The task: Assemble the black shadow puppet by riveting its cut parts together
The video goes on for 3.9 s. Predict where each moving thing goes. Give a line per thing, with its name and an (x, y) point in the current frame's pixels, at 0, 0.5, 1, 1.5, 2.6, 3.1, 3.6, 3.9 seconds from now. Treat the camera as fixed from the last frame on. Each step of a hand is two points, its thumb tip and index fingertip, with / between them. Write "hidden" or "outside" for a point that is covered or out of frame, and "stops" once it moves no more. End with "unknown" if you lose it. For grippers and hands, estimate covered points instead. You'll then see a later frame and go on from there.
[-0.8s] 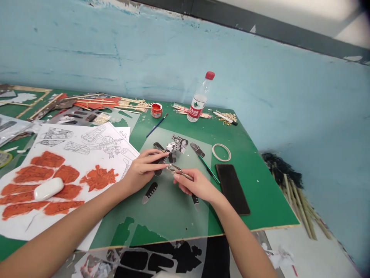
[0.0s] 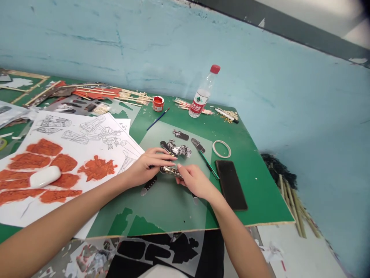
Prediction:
black shadow puppet with white back: (168, 157) (171, 159) (172, 160) (177, 159) stops
left hand: (159, 162)/(177, 166) (163, 167)/(179, 155) (169, 168)/(175, 158) stops

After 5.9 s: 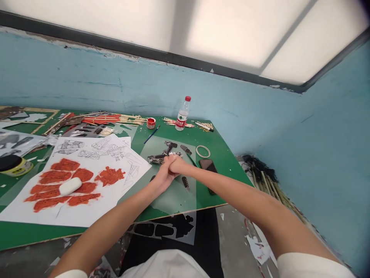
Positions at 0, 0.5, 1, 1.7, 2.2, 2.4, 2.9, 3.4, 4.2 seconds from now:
black shadow puppet with white back: (164, 155) (164, 155) (164, 155) (164, 155) (164, 155) (164, 155) (165, 157) (169, 151) (153, 180)
metal hole punch pliers: hidden hidden hidden (185, 179) (184, 162) (184, 161) (188, 162) (193, 163) (176, 174)
left hand: (175, 156)/(176, 156) (172, 156)/(175, 157) (174, 155)/(179, 158) (145, 173)/(140, 168) (162, 203)/(160, 176) (156, 174)/(150, 165) (171, 153)/(161, 152) (170, 149)/(167, 147) (156, 175)/(156, 182)
right hand: (165, 165)/(165, 168) (159, 162)/(159, 162) (165, 168)/(168, 171) (188, 178)/(190, 191) (187, 163)/(191, 173) (188, 161)/(187, 172) (193, 162)/(187, 171) (198, 161)/(189, 169) (179, 167)/(189, 176)

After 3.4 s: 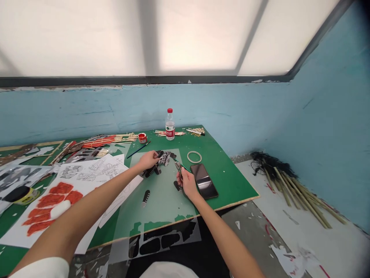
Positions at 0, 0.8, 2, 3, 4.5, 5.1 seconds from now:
black shadow puppet with white back: (157, 162) (137, 192) (142, 193) stops
metal hole punch pliers: (179, 170) (162, 184) (160, 188) (160, 192) stops
left hand: (160, 160)/(158, 158) (143, 187)/(144, 194) (151, 188)/(148, 195) (153, 191)/(152, 197) stops
right hand: (182, 167)/(177, 177) (165, 176)/(174, 183) (163, 181)/(170, 183) (165, 184)/(172, 186) (164, 184)/(170, 191) (163, 183)/(169, 190)

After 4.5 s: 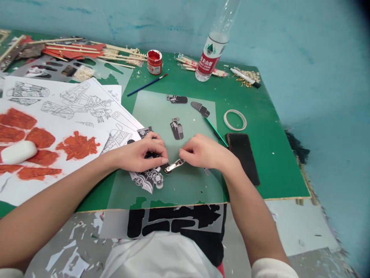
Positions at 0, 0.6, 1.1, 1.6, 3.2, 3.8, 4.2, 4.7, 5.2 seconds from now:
black shadow puppet with white back: (149, 162) (149, 161) (152, 159) (155, 156) (151, 120) (155, 123) (155, 116) (155, 103) (146, 122)
metal hole punch pliers: (177, 164) (176, 162) (176, 159) (174, 156) (174, 131) (187, 153) (188, 154) (193, 148) (193, 148)
green craft knife: (216, 131) (216, 131) (216, 131) (216, 131) (216, 131) (216, 131) (216, 131) (216, 131) (225, 120)
left hand: (168, 161)/(163, 168) (168, 160)/(162, 167) (163, 166)/(168, 162) (169, 150)/(173, 146) (192, 143)/(199, 155) (141, 148)/(149, 140) unknown
right hand: (184, 153)/(191, 165) (183, 151)/(191, 163) (182, 150)/(196, 155) (181, 148)/(193, 156) (184, 130)/(191, 144) (194, 151)/(196, 147) (196, 156)/(193, 150) (221, 132)/(225, 125) (223, 129)/(217, 126)

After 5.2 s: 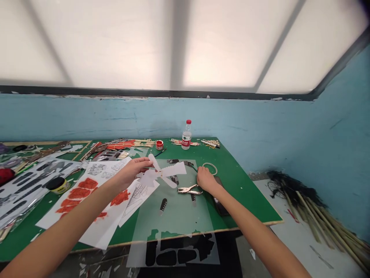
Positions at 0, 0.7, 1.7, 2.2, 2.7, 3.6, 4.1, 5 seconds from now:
black shadow puppet with white back: (161, 173) (162, 200) (158, 197) (159, 199) (161, 184) (164, 164) (162, 166) (160, 168)
green craft knife: (195, 170) (171, 169) (166, 170) (171, 170) (181, 170) (190, 168) (174, 169) (179, 171)
left hand: (155, 162)/(156, 165) (166, 186)/(164, 186) (163, 186)/(166, 188) (164, 187)/(165, 191) unknown
right hand: (201, 175)/(198, 174) (175, 172)/(174, 175) (178, 182)/(172, 182) (178, 179)/(176, 177) (172, 178)/(174, 182) (176, 172)/(176, 175) (168, 176)/(170, 181) (172, 178)/(173, 181)

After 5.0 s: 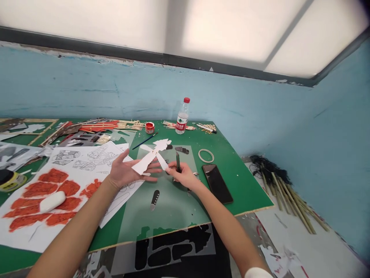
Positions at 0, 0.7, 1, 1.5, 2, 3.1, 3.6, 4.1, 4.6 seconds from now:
green craft knife: (178, 163) (169, 157) (171, 165) (171, 170) (172, 172) stops
left hand: (134, 150)/(156, 161) (161, 169)/(161, 171) (160, 164)/(160, 168) (160, 164)/(161, 167) (162, 166)/(162, 170) (163, 168)/(163, 172) (162, 166)/(163, 172) (162, 165)/(164, 171) (163, 167)/(164, 175)
right hand: (166, 169)/(167, 171) (172, 162)/(168, 167) (175, 168)/(174, 171) (174, 171)/(177, 177) (175, 171)/(178, 178) (176, 170)/(180, 177) stops

